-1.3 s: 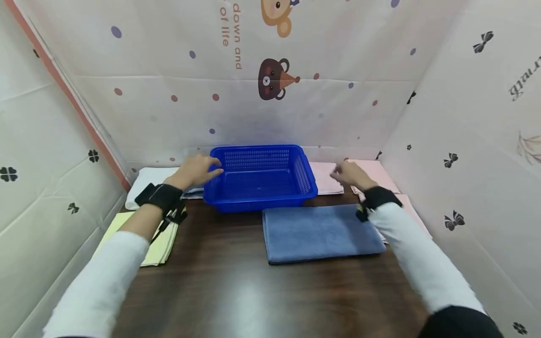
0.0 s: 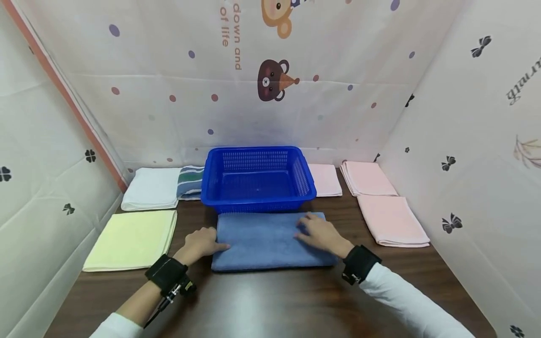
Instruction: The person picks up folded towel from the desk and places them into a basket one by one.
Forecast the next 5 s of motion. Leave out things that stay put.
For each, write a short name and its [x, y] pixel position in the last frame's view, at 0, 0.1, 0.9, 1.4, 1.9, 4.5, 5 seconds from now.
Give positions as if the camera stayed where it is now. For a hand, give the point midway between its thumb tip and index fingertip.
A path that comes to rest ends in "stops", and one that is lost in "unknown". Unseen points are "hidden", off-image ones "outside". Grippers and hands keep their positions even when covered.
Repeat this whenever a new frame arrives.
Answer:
blue folded towel: [272, 241] [272, 242] [272, 243] [269, 244] [260, 196] [258, 185] [258, 185]
left hand: [220, 248] [218, 248] [221, 241] [215, 238] [201, 187] [195, 216] [217, 241]
right hand: [300, 233] [312, 232] [316, 231] [318, 229] [317, 180] unknown

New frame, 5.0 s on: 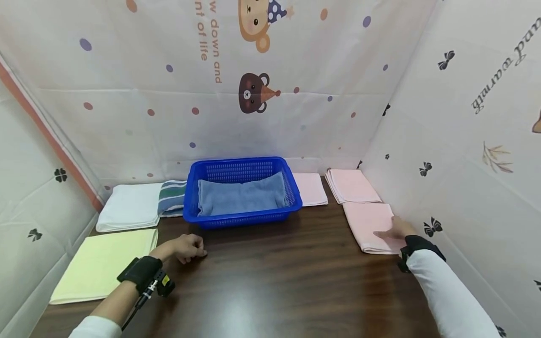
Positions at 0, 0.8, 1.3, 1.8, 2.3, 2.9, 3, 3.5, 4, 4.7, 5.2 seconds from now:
pink folded towel: [374, 228] [317, 251] [242, 259] [243, 266] [236, 273] [234, 189] [235, 181] [231, 184] [254, 188] [256, 196] [260, 197]
left hand: [201, 256] [218, 260] [219, 251] [222, 262] [216, 268] [211, 189] [213, 183] [212, 184] [235, 189] [239, 195] [242, 198]
right hand: [388, 228] [328, 247] [261, 245] [266, 257] [262, 255] [258, 179] [257, 175] [252, 183] [274, 185] [278, 192] [282, 188]

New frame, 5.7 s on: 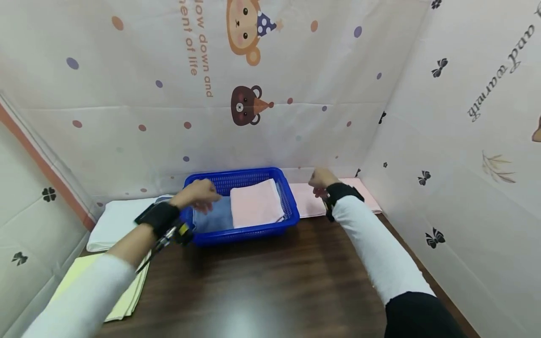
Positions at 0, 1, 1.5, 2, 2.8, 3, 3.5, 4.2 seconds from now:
pink folded towel: [307, 201] [313, 216] [321, 236] [324, 258] [237, 281] [236, 281] [236, 283] [218, 183]
left hand: [217, 205] [197, 285] [197, 284] [196, 283] [212, 287] [211, 283] [213, 283] [195, 185]
right hand: [310, 186] [317, 236] [337, 232] [345, 259] [261, 265] [265, 270] [262, 272] [248, 180]

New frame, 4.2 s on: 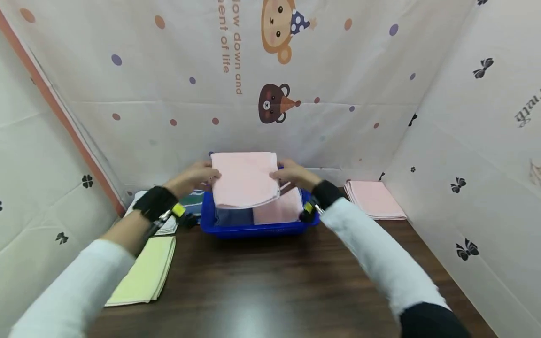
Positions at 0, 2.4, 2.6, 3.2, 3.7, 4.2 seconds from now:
pink folded towel: [245, 179] [237, 206] stops
pink folded towel: [375, 200] [373, 203] [368, 217] [310, 268] [271, 277] [269, 279]
left hand: [221, 180] [200, 258] [219, 266] [245, 282] [235, 271] [245, 271]
right hand: [273, 178] [365, 221] [352, 234] [292, 307] [279, 267] [292, 270]

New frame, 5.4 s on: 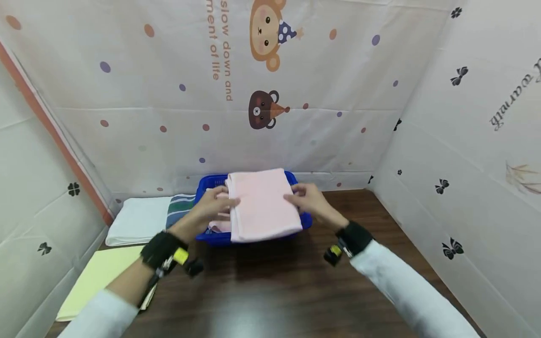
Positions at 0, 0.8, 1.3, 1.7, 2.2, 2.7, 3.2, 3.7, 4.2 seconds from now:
pink folded towel: [263, 205] [274, 203] stops
yellow folded towel: [103, 280] [103, 280] [103, 280] [103, 280] [115, 277] [151, 284] [225, 298] [248, 292] [251, 287]
left hand: [237, 201] [255, 206] [254, 206] [198, 192] [101, 266] [134, 279] [206, 288] [214, 288] [223, 282]
right hand: [288, 196] [292, 196] [292, 203] [315, 197] [326, 229] [323, 230] [292, 258] [277, 288] [277, 289]

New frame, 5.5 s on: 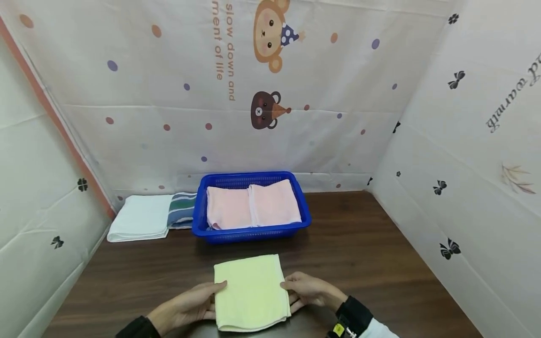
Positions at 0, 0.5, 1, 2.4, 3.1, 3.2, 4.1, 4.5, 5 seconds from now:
yellow folded towel: [251, 292] [250, 295] [242, 245] [237, 204] stops
blue and green striped towel: [182, 210] [182, 210] [182, 210] [182, 210] [185, 210] [183, 211] [192, 276] [209, 298] [249, 294]
left hand: [229, 292] [227, 294] [215, 240] [183, 180] [179, 207] [179, 214] [181, 290] [196, 292] [235, 286]
right hand: [278, 292] [275, 285] [271, 234] [281, 188] [316, 238] [314, 241] [291, 265] [258, 285] [263, 287]

